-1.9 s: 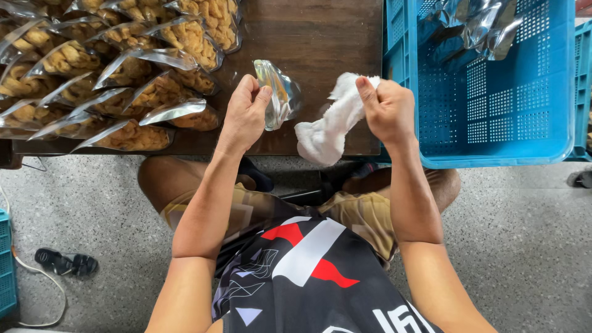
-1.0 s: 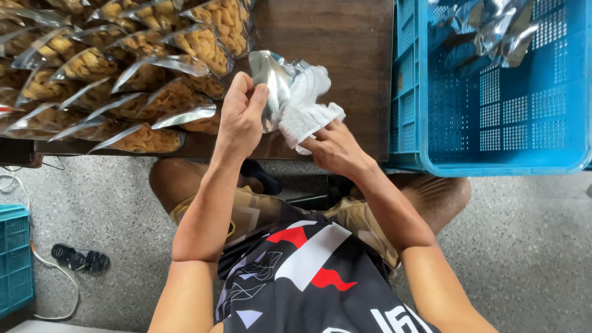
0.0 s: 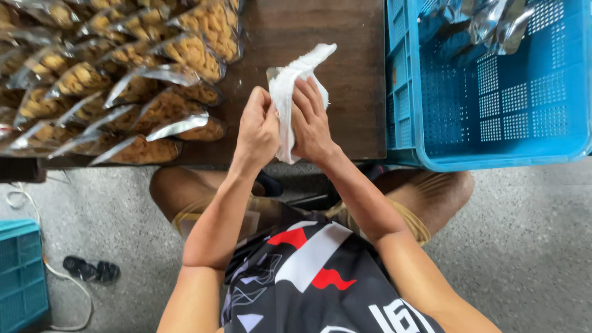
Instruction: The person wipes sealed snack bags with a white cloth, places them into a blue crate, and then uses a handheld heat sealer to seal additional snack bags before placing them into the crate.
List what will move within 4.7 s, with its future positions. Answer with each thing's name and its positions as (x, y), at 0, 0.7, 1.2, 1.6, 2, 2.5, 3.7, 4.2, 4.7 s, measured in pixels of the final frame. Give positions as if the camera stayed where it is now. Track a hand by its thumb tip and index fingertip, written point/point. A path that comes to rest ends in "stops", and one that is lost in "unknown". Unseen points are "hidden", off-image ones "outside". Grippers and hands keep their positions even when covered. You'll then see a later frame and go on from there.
white cloth: (291, 88) (319, 153) (312, 127) (322, 138) (317, 134) (313, 133) (381, 109) (331, 133) (325, 134)
clear and foil snack bag: (278, 93) (277, 119) (276, 136) (282, 130) (288, 120) (288, 123) (291, 126) (288, 137) (287, 131)
left hand: (276, 102)/(274, 110) (289, 117)/(281, 90) (293, 141)/(283, 118) (297, 131)/(293, 111) (309, 105)/(288, 96) (300, 101)/(292, 111) (285, 95)/(283, 106) (322, 116)/(311, 117) (305, 111)/(297, 116)
right hand: (285, 125)/(292, 97) (316, 148)/(310, 126) (308, 126)/(303, 112) (326, 122)/(319, 109) (321, 120)/(324, 116) (323, 126)/(323, 117) (389, 105)/(376, 94) (330, 130)/(326, 123) (324, 137)/(321, 123)

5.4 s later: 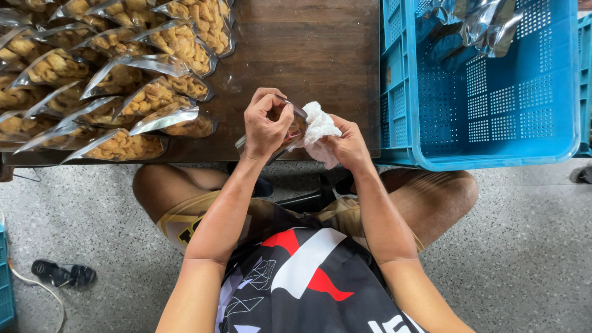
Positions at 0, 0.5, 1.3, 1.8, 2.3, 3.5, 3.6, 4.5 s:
white cloth: (319, 131) (316, 150) (264, 67) (238, 52) (493, 82) (479, 89) (438, 75) (288, 102)
clear and foil snack bag: (285, 128) (263, 138) (253, 99) (216, 62) (221, 64) stops
clear and foil snack bag: hidden hidden hidden hidden hidden outside (445, 38) (269, 77)
left hand: (289, 107)/(286, 110) (295, 122)/(290, 122) (235, 101)/(229, 88) (250, 140)/(247, 145) (345, 101)/(347, 97) (432, 19)/(445, 14) (404, 83)/(420, 59) (261, 113)/(265, 119)
right hand: (315, 133)/(312, 119) (310, 125)/(312, 114) (268, 72)/(272, 60) (239, 49)/(237, 24) (454, 74)/(451, 61) (437, 126)/(482, 82) (373, 135)/(419, 86) (294, 153)/(282, 113)

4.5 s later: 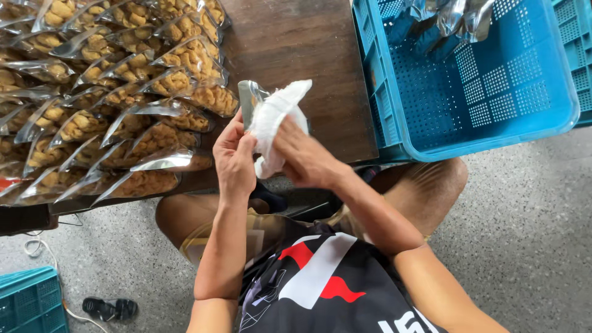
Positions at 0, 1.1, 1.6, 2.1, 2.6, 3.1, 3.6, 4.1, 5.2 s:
white cloth: (276, 120) (306, 159) (319, 151) (282, 146) (310, 141) (368, 120) (314, 143) (316, 151) (316, 148)
clear and foil snack bag: (253, 102) (307, 120) (267, 136) (263, 163) (281, 145) (275, 159) (274, 147) (287, 133) (286, 133)
left hand: (251, 134)/(255, 139) (288, 153)/(286, 137) (281, 139)/(259, 132) (292, 157)/(281, 145) (298, 158)/(279, 142) (294, 169)/(270, 154) (300, 151)/(276, 138) (305, 144)/(291, 125) (291, 119)/(291, 112)
right hand: (290, 165)/(271, 131) (294, 149)/(296, 118) (319, 143)/(311, 129) (302, 144)/(292, 133) (328, 127)/(320, 123) (380, 108)/(368, 101) (307, 140)/(302, 135) (314, 131)/(310, 123) (313, 133)/(310, 122)

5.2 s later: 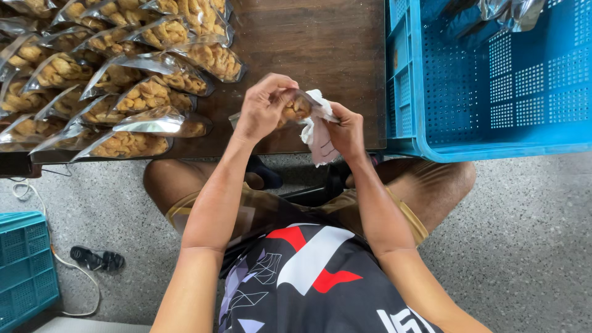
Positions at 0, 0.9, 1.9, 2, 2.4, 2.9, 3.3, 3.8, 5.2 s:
white cloth: (319, 130) (313, 130) (309, 128) (310, 130) (313, 140) (303, 142) (294, 144) (221, 108) (526, 98)
clear and foil snack bag: (289, 109) (281, 112) (273, 115) (274, 115) (261, 122) (254, 125) (246, 122) (214, 100) (197, 96)
left hand: (296, 95)/(297, 87) (299, 93)/(296, 96) (291, 90)/(287, 96) (293, 92)/(291, 98) (309, 109)/(296, 112) (297, 110)/(294, 108) (276, 110)/(275, 108) (245, 139)/(241, 129) outside
right hand: (318, 113)/(316, 100) (314, 118)/(315, 102) (306, 123)/(309, 105) (307, 122)/(310, 104) (315, 122)/(316, 112) (307, 110)/(310, 109) (294, 110)/(297, 105) (210, 90)/(217, 82) (569, 89)/(553, 75)

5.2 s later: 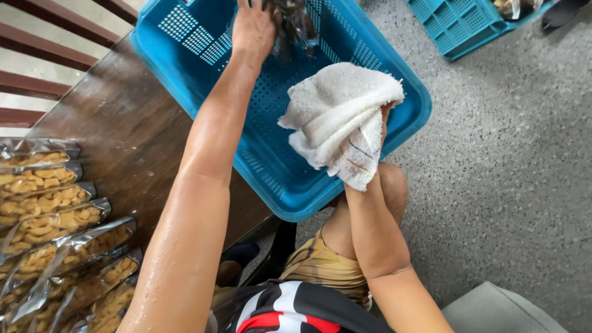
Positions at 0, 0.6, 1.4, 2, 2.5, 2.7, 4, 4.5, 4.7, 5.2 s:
white cloth: (340, 118) (250, 166) (137, 258) (225, 277) (180, 265) (198, 264) (213, 250) (210, 255) (205, 256) (212, 253)
clear and foil snack bag: (280, 23) (225, 153) (157, 237) (183, 257) (193, 246) (195, 240) (198, 222) (195, 226) (190, 240) (185, 249)
left hand: (269, 24)/(275, 8) (208, 225)/(207, 205) (140, 298)/(130, 286) (145, 305)/(124, 268) (186, 272)/(157, 266) (195, 270)/(168, 263) (164, 238)/(153, 231) (173, 240)/(176, 244) (170, 234)/(170, 239) (185, 242)/(180, 247)
right hand: (358, 101)/(352, 81) (229, 210)/(221, 176) (162, 287)/(134, 276) (224, 268)/(197, 253) (181, 264)/(164, 257) (189, 254)/(172, 245) (212, 229)/(188, 209) (208, 235)/(186, 215) (205, 245)/(184, 221) (202, 239)/(191, 215)

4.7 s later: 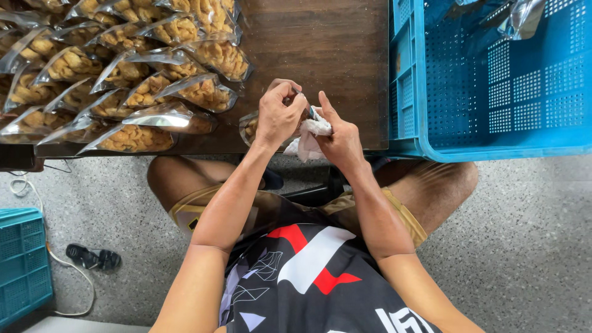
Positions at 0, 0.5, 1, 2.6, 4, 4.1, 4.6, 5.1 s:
white cloth: (310, 136) (315, 139) (307, 136) hidden outside outside (550, 78) (497, 76)
clear and foil snack bag: (278, 122) (269, 126) (267, 128) outside stops
left hand: (300, 95)/(295, 100) (313, 109)/(302, 112) (305, 107)/(300, 104) (256, 113)/(250, 100) outside outside outside outside
right hand: (314, 129)/(324, 92) (319, 121)/(326, 93) (317, 115)/(317, 78) unknown

